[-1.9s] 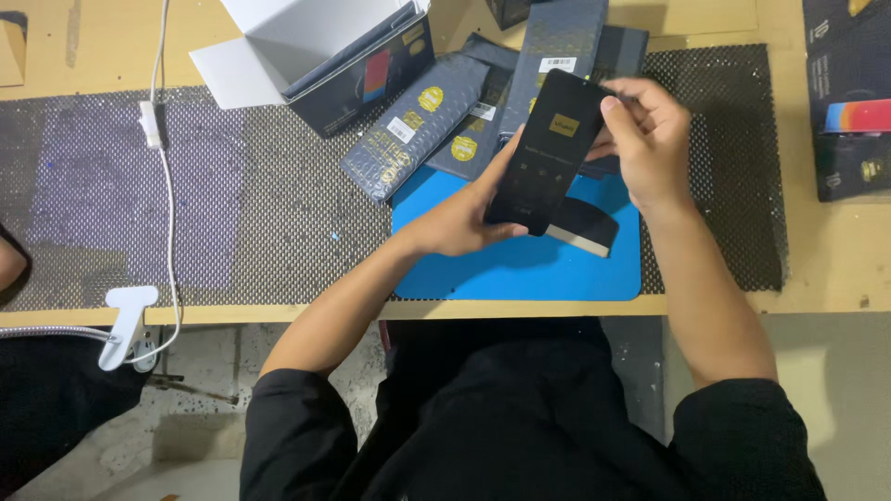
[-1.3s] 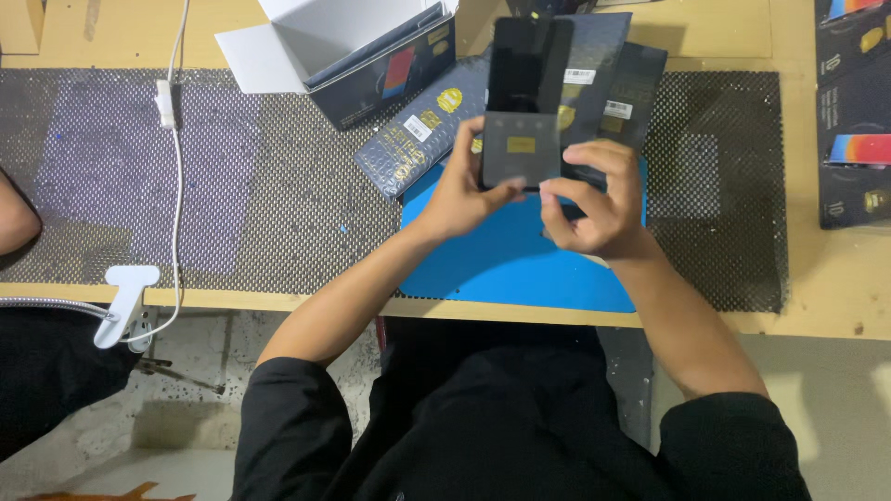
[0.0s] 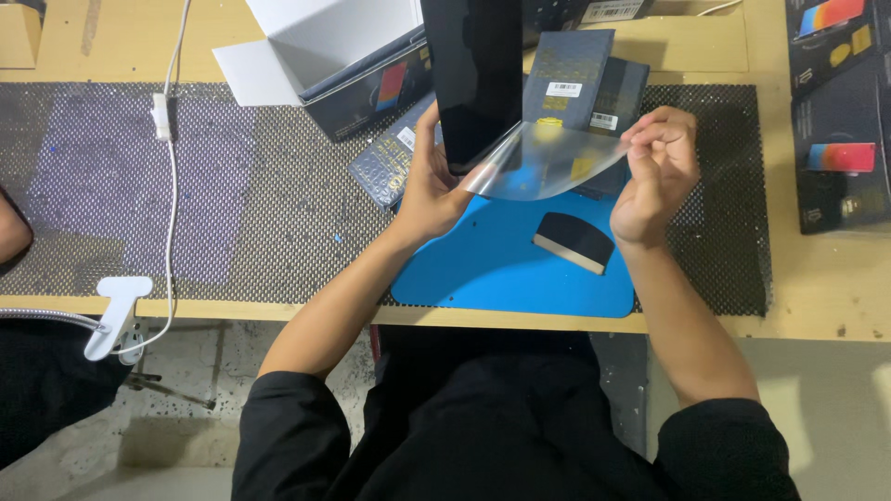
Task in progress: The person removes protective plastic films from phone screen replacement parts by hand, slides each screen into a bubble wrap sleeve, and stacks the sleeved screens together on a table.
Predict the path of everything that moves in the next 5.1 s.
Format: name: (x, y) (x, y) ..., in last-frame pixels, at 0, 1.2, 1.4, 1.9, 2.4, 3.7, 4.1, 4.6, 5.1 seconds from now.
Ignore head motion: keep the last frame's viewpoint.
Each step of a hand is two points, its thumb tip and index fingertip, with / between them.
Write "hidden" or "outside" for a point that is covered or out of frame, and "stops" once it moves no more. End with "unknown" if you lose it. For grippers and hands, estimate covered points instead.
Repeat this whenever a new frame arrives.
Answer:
phone screen with orange flex cable: (476, 70) (466, 88) (509, 107) (521, 188) (532, 173) (549, 117) (551, 129) (549, 114) (506, 209)
clear protective film with gold logo: (550, 163) (496, 182) (541, 152) (531, 170) (538, 163) (549, 117) (550, 129) (549, 114) (506, 209)
left hand: (489, 166)/(454, 92) (477, 153)/(448, 123) (481, 168)/(482, 122) (469, 171)/(500, 154) (467, 155)/(495, 154) (485, 157)/(508, 125) (489, 167)/(515, 137) (474, 159)/(497, 133) (476, 154)/(485, 137)
right hand: (639, 144)/(634, 146) (555, 222)/(548, 230) (632, 154)/(628, 155) (608, 139)/(610, 137) (634, 149)/(635, 151) (530, 175)/(508, 158) (619, 119)/(610, 97) (620, 152)/(642, 67) (529, 198)/(527, 208)

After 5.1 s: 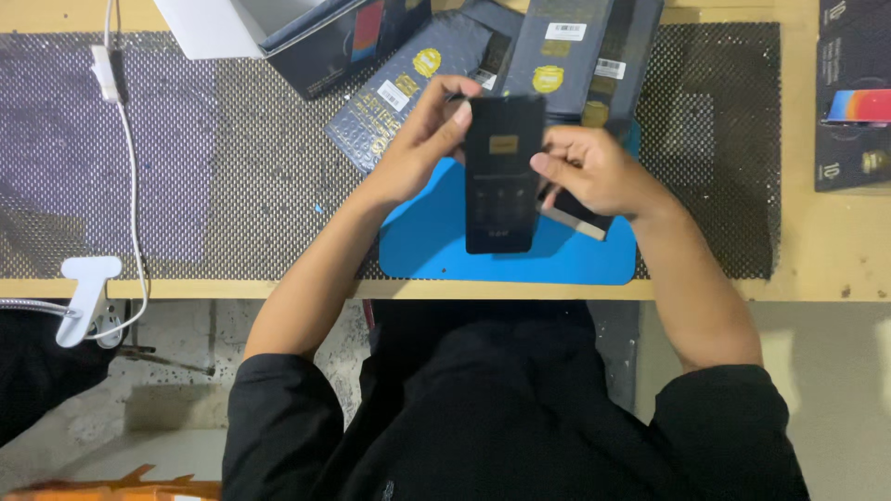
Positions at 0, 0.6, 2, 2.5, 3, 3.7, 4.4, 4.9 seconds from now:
phone screen with orange flex cable: (503, 174) (467, 220) (465, 230) (459, 233) (451, 236) (457, 223) (449, 86) (439, 57)
clear protective film with gold logo: (503, 174) (467, 220) (463, 223) (457, 229) (451, 236) (457, 223) hidden hidden
black squeegee with beige edge: (578, 212) (578, 212) (497, 270) (482, 249) (437, 171) (571, 223) stops
left hand: (468, 112)/(479, 91) (457, 160)/(448, 155) (457, 157)/(439, 148) unknown
right hand: (528, 160)/(525, 172) (559, 189)/(561, 159) (488, 285)/(474, 283) (488, 261)/(460, 263) (443, 183)/(409, 185) (449, 261)/(501, 220) (502, 107)/(511, 115) (521, 115)/(513, 80)

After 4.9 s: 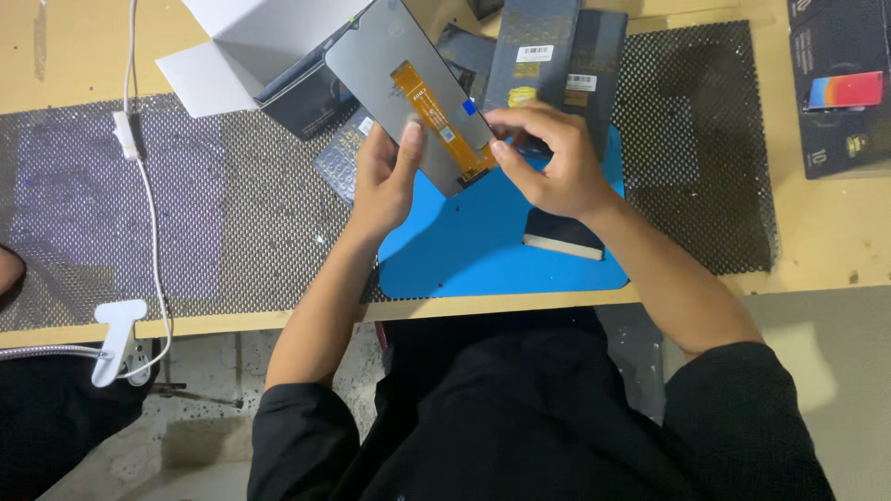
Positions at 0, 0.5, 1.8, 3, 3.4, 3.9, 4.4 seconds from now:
phone screen with orange flex cable: (411, 97) (428, 106) (444, 104) (455, 118) (464, 119) (450, 123) (447, 130)
left hand: (412, 122)/(420, 93) (463, 159)/(430, 106) (463, 157)/(443, 112) (466, 169)/(450, 99) (444, 144)/(423, 107) (457, 151)/(461, 144) (450, 149)/(458, 153)
right hand: (492, 141)/(481, 111) (487, 137)/(478, 105) (463, 163)/(472, 171) (490, 136)/(487, 105) (501, 136)/(470, 133) (493, 143)/(459, 139) (491, 156)/(457, 152)

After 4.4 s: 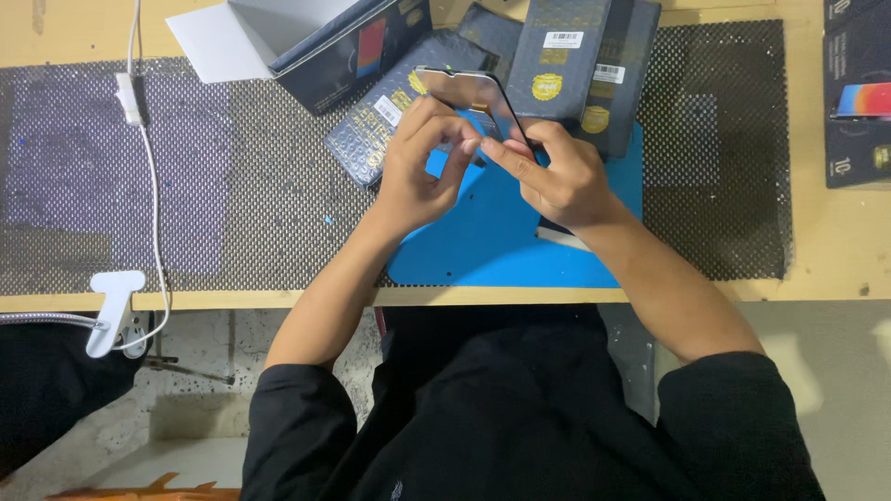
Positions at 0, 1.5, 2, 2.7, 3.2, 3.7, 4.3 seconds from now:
phone screen with orange flex cable: (473, 111) (464, 130) (468, 135) (466, 137) (467, 136) (469, 137) (533, 74)
left hand: (477, 132)/(485, 136) (475, 134)/(472, 145) (486, 149)/(480, 149) (474, 147)/(475, 150) (489, 160)/(481, 153) (456, 169)/(463, 165) (433, 111)/(416, 81)
right hand: (517, 142)/(482, 136) (514, 149)/(487, 155) (514, 152)/(491, 166) (515, 154)/(491, 169) (518, 154)/(493, 168) (519, 156)/(492, 167) (557, 98)/(587, 56)

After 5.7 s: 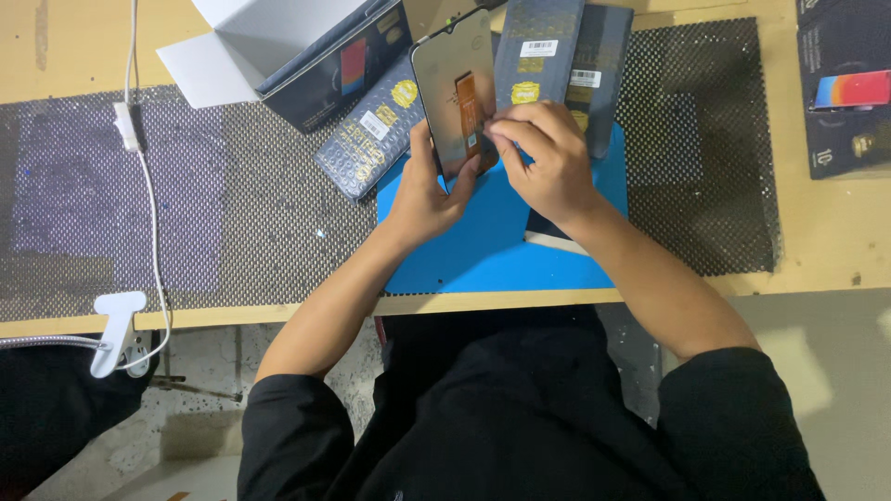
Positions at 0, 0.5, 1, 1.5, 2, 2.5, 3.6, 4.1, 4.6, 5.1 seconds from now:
phone screen with orange flex cable: (457, 95) (451, 95) (417, 91) (419, 90) (442, 80) (488, 59) (484, 63) (488, 63) (579, 21) (556, 28)
left hand: (473, 160)/(458, 116) (467, 163)/(438, 116) (425, 137)/(384, 88) (410, 130)/(391, 71) (472, 167)/(424, 86) (486, 162)/(500, 162) (486, 170)/(483, 160) (496, 160)/(489, 147) (500, 182)/(503, 145) (505, 229)/(506, 206)
right hand: (491, 125)/(488, 126) (460, 177)/(453, 189) (482, 153)/(467, 125) (485, 139)/(490, 125) (492, 139)/(493, 145) (514, 113)/(506, 112) (500, 128)/(498, 114) (504, 129)/(504, 118) (599, 59)/(596, 36) (585, 59)/(580, 40)

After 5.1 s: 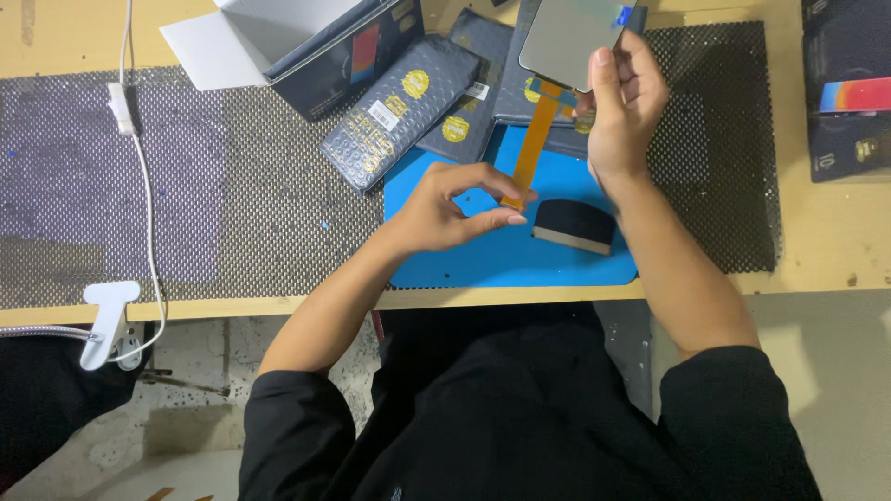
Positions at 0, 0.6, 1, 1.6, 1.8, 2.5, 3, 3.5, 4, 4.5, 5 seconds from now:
phone screen with orange flex cable: (578, 21) (562, 41) (503, 62) (438, 90) (442, 83) (507, 60) (504, 58) (499, 62) (590, 27) (467, 72) (448, 81)
left hand: (521, 224)/(522, 201) (505, 220)/(494, 172) (425, 123)/(415, 94) (466, 134)/(431, 86) (457, 128)/(427, 82) (494, 157)/(498, 170) (480, 154)/(498, 168) (503, 163)/(504, 163) (513, 175)/(513, 144) (467, 130)/(446, 81) (488, 146)/(455, 87)
right hand: (602, 55)/(597, 35) (593, 66)/(587, 40) (528, 115)/(530, 110) (489, 152)/(484, 140) (494, 140)/(485, 124) (525, 113)/(522, 96) (524, 113)/(521, 94) (517, 121)/(517, 103) (614, 55)/(615, 33) (502, 131)/(502, 119) (498, 132)/(498, 93)

